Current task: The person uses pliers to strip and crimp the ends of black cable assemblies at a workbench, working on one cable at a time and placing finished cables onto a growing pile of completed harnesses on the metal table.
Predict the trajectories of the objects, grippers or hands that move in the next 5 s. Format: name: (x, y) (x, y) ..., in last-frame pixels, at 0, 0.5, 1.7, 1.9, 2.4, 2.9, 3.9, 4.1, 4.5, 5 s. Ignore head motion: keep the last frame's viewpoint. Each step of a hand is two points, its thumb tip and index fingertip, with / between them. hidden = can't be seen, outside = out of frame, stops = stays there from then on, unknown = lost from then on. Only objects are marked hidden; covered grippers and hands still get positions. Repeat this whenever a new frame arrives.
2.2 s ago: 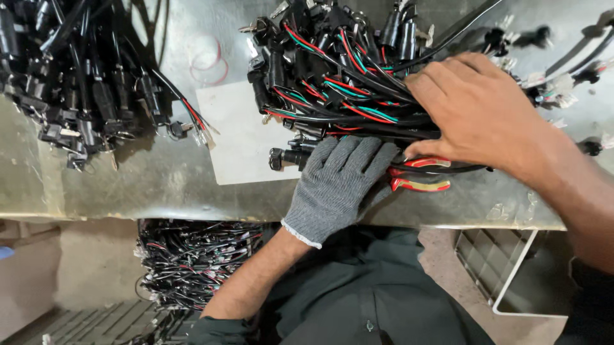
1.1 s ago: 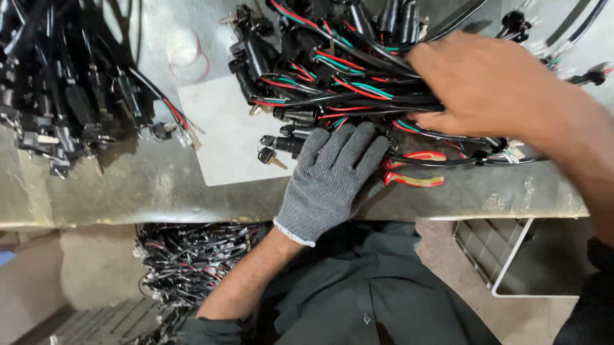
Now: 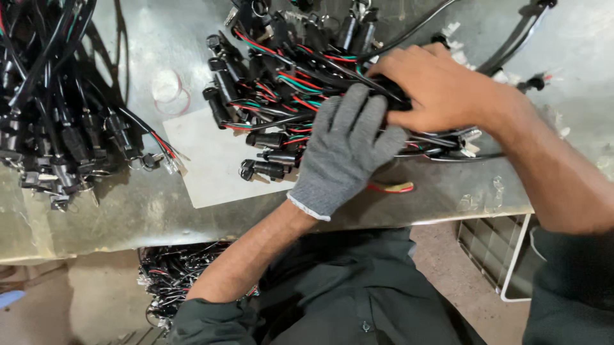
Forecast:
bundle of black ignition switch cables: (355, 81) (345, 67) (344, 80) stops
black cable with key switch: hidden hidden (392, 187) (379, 185) (294, 246) (368, 271) (278, 184) (240, 192) (280, 212) (308, 127)
left hand: (383, 142)/(397, 127) (360, 168)/(360, 118) (366, 251)/(372, 235) (361, 247)/(370, 234) (239, 204)/(282, 212) (363, 301)/(358, 278) (311, 204)/(316, 183) (316, 205)/(313, 182) (334, 215)/(319, 167) (334, 209)/(312, 161)
right hand: (393, 116)/(378, 71) (328, 67)/(343, 46) (415, 177)/(421, 166) (393, 192)/(367, 197) (321, 268)/(322, 252) (402, 270)/(388, 252) (332, 214)/(324, 184) (342, 207)/(335, 172) (353, 212)/(345, 185) (347, 213)/(341, 200)

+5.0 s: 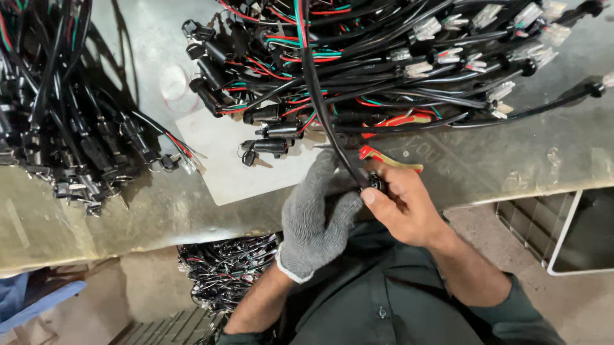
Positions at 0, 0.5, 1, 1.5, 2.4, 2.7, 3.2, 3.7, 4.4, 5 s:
red and yellow pliers: (370, 143) (370, 143) (370, 143) (374, 152) (374, 186) (375, 195) (388, 197) (388, 203) (368, 163) (370, 161)
black cable with key switch: (321, 110) (299, 207) (307, 124) (324, 109) (391, 155) (387, 123) (392, 116) (419, 168) (274, 109) (144, 56)
left hand: (356, 196)/(328, 147) (354, 252)/(355, 230) (340, 213)/(342, 179) (308, 202)/(313, 176) (334, 248)/(319, 189) (355, 226)/(329, 179) (343, 214)/(330, 178) (364, 265)/(367, 191) (149, 202)/(99, 144) (332, 307)/(340, 258)
right hand: (370, 199)/(363, 184) (358, 249)/(339, 227) (360, 219)/(380, 175) (366, 174)/(389, 139) (345, 196)/(371, 181) (364, 193)/(363, 169) (377, 198)/(387, 182) (360, 207)/(369, 190) (350, 169)/(370, 129) unknown

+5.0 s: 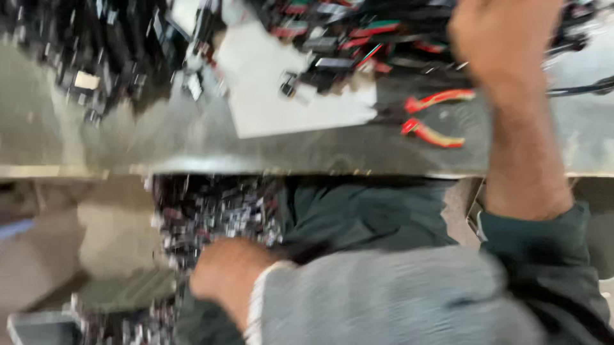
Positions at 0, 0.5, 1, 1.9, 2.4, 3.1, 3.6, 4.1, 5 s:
black cable with key switch: hidden outside (445, 87) (339, 113) (474, 195) (298, 158) (281, 132) (291, 129) (353, 104)
left hand: (360, 246)/(385, 194) (361, 148)/(389, 98) (407, 161)/(416, 156) (393, 164)/(400, 164) (428, 220)/(427, 205) (370, 169)/(364, 140) (388, 165)/(347, 89) (378, 158)/(349, 98) (388, 156)/(399, 146)

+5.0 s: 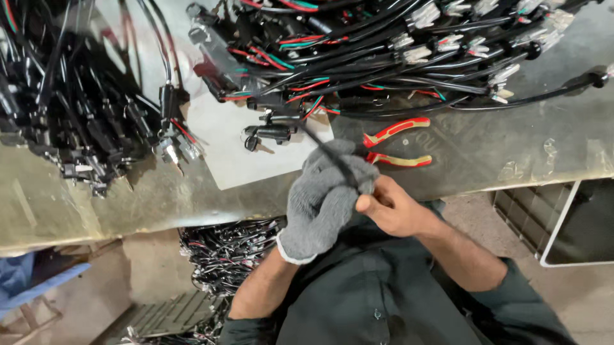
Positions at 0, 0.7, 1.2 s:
red and yellow pliers: (374, 149) (386, 151) (374, 181)
black cable with key switch: (317, 142) (325, 95) (405, 119)
left hand: (352, 194)/(362, 181) (322, 184)/(333, 167) (337, 215)/(319, 172)
right hand: (360, 199)/(340, 186) (369, 169)/(390, 135) (371, 182)/(368, 164)

